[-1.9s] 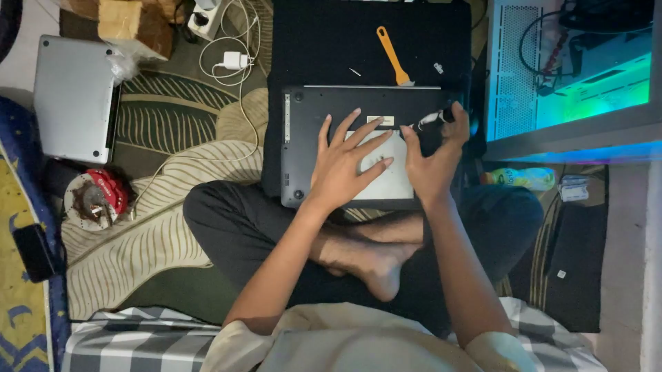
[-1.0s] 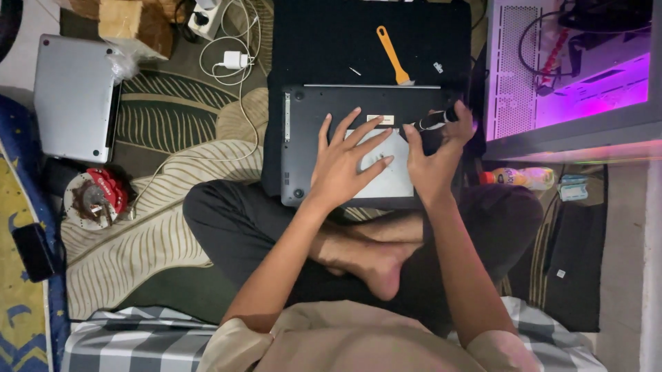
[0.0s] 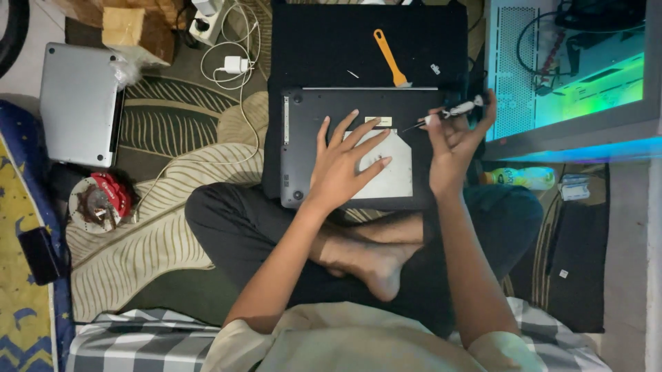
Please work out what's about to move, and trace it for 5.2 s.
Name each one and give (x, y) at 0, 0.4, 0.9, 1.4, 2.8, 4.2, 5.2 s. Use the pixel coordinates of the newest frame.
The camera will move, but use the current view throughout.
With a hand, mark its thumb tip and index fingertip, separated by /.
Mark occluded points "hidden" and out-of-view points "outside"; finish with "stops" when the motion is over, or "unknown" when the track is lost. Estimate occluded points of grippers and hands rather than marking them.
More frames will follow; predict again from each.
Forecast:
black and white screwdriver: (447, 114) (448, 113) (462, 109) (463, 107) (377, 107) (368, 114) (367, 113)
left hand: (390, 160)/(391, 134) (411, 138)/(409, 130) (410, 70)/(410, 64) (409, 54)/(410, 49) (357, 157)/(345, 124) stops
right hand: (435, 116)/(494, 94) (439, 116)/(494, 93) (444, 112)/(498, 91) (443, 113)/(500, 90) (361, 115)/(405, 83) (347, 130)/(385, 95) (356, 125)/(385, 89)

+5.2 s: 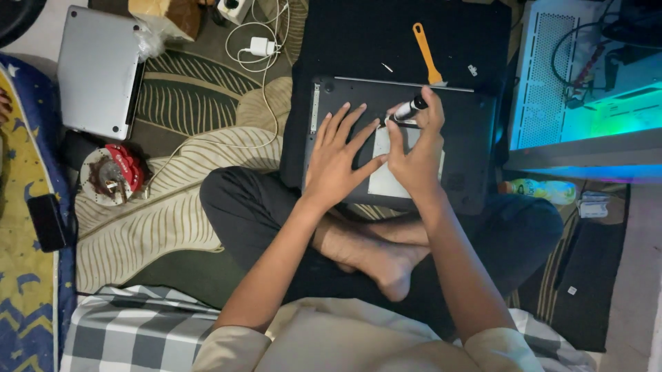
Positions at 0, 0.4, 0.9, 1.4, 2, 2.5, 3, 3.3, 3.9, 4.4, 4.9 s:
black and white screwdriver: (404, 112) (406, 111) (408, 111) (407, 111) (406, 110) (404, 111) (427, 104) (423, 102) (410, 110) stops
left hand: (390, 156)/(379, 122) (391, 157)/(380, 122) (390, 156)/(380, 123) (389, 156)/(379, 123) (391, 156)/(379, 123) (390, 157)/(379, 124) (389, 157)/(379, 122) (389, 157)/(379, 122) (374, 133)/(378, 125) stops
right hand: (390, 123)/(428, 88) (383, 123)/(430, 91) (388, 122)/(431, 91) (388, 121)/(434, 86) (381, 123)/(434, 89) (384, 123)/(431, 89) (416, 105)/(471, 74) (405, 108)/(458, 75) (399, 117)/(445, 85) (400, 118)/(442, 85) (396, 116)/(444, 80)

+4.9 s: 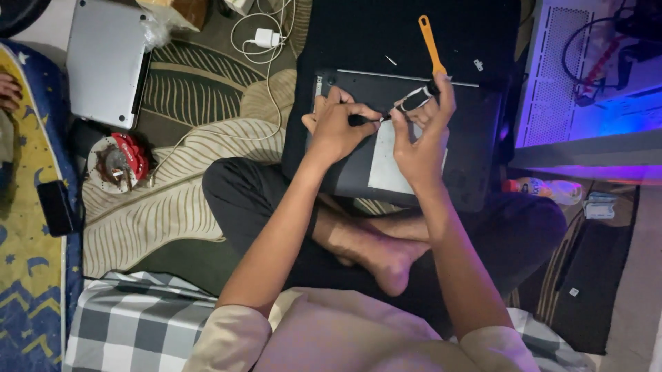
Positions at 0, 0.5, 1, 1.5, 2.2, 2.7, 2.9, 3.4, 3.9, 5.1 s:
black and white screwdriver: (414, 100) (417, 102) (415, 100) (417, 99) (422, 95) (423, 95) (423, 95) (424, 95) (426, 96) (446, 96)
left hand: (375, 125)/(375, 118) (377, 122)/(380, 121) (376, 120)/(378, 122) (377, 121)/(378, 120) (377, 122)/(378, 121) (377, 121)/(378, 122) (376, 122)/(377, 121) (376, 123)/(378, 121) (377, 121)/(379, 120) (413, 66)/(408, 64)
right hand: (398, 109)/(446, 72) (388, 112)/(436, 79) (390, 110)/(441, 78) (390, 110)/(443, 74) (403, 104)/(451, 72) (403, 103)/(450, 70) (402, 105)/(451, 70) (404, 106)/(455, 68) (405, 102)/(458, 70) (429, 100)/(485, 72)

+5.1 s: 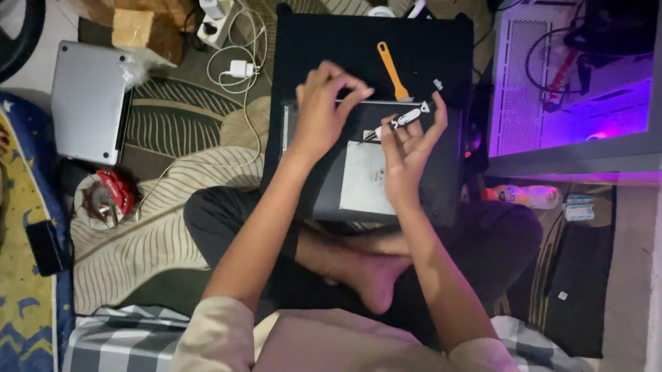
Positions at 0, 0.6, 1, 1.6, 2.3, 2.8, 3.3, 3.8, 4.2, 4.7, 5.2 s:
black and white screwdriver: (400, 121) (414, 117) (413, 121) (464, 116) (466, 100) (388, 96) (380, 99) (392, 94) (395, 94) (387, 95) (387, 95)
left hand: (369, 94)/(365, 92) (417, 64)/(420, 67) (369, 97)/(373, 87) (316, 145)/(309, 134) (319, 148)/(322, 137) (328, 154)/(295, 179) (321, 150)/(297, 176) (327, 153)/(299, 181) (330, 156)/(307, 176) (320, 154)/(308, 150) (313, 152)/(315, 150)
right hand: (385, 126)/(434, 97) (394, 126)/(442, 98) (399, 124)/(454, 96) (440, 111)/(517, 102) (448, 104)/(513, 79) (385, 104)/(409, 67) (376, 116)/(400, 81) (413, 89)/(412, 80) (393, 88)/(400, 84) (448, 87)/(449, 99) (430, 60)/(418, 41)

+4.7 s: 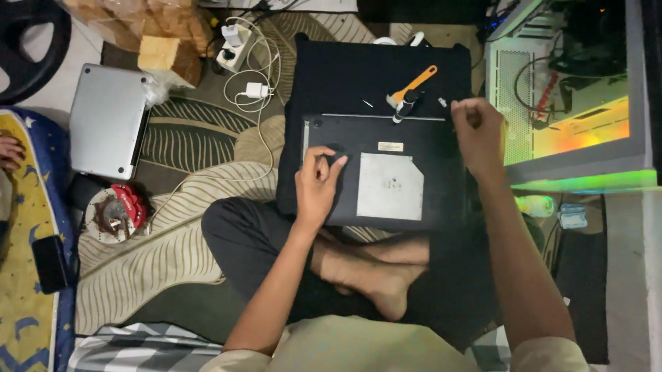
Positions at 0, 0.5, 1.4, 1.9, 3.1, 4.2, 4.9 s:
small orange brush: (413, 86) (412, 87) (494, 148) (430, 195) (396, 173) (408, 238) (474, 215)
laptop optical drive: (390, 186) (390, 186) (390, 186) (380, 191) (382, 184) (387, 166) (392, 219)
left hand: (342, 162)/(331, 158) (336, 159)/(337, 158) (328, 162)/(336, 154) (372, 200)/(358, 170) (358, 170)/(375, 163) (367, 177)/(371, 158) (371, 219)/(372, 210)
right hand: (455, 102)/(456, 112) (435, 80)/(424, 64) (488, 166)/(479, 163) (429, 221)/(422, 218) (391, 177)/(384, 182) (398, 236)/(402, 237) (483, 209)/(479, 219)

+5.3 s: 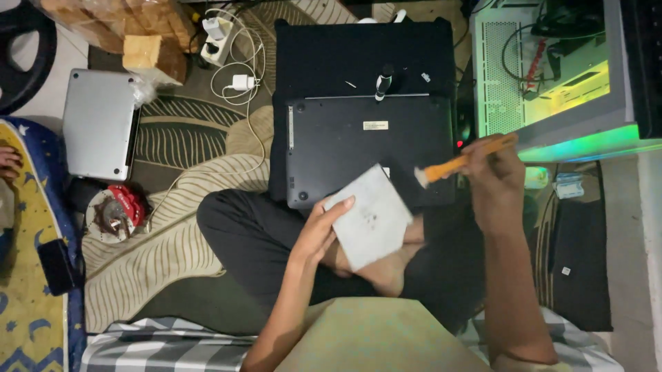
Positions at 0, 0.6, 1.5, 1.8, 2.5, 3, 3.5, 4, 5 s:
small orange brush: (461, 160) (440, 155) (402, 231) (422, 223) (475, 202) (452, 162) (447, 172) (354, 187) (370, 155)
laptop optical drive: (368, 218) (380, 211) (358, 233) (365, 245) (329, 215) (337, 191) (356, 153) (358, 152) (352, 152)
silver metal drive cover: hidden hidden hidden (365, 243) (409, 192) (403, 144) stops
left hand: (361, 196)/(350, 190) (361, 211)/(361, 191) (323, 197)/(344, 200) (333, 211)/(365, 218) (278, 191)/(327, 184) (277, 167)/(325, 157) (311, 123)/(346, 126) (307, 129)/(342, 135) (317, 118)/(353, 129)
right hand: (470, 155)/(468, 158) (439, 138)/(432, 143) (377, 243)/(391, 238) (374, 241)/(384, 201) (442, 190)/(449, 185) (421, 152)/(434, 144) (460, 158)/(432, 163) (337, 186)/(333, 179) (372, 157)/(365, 161)

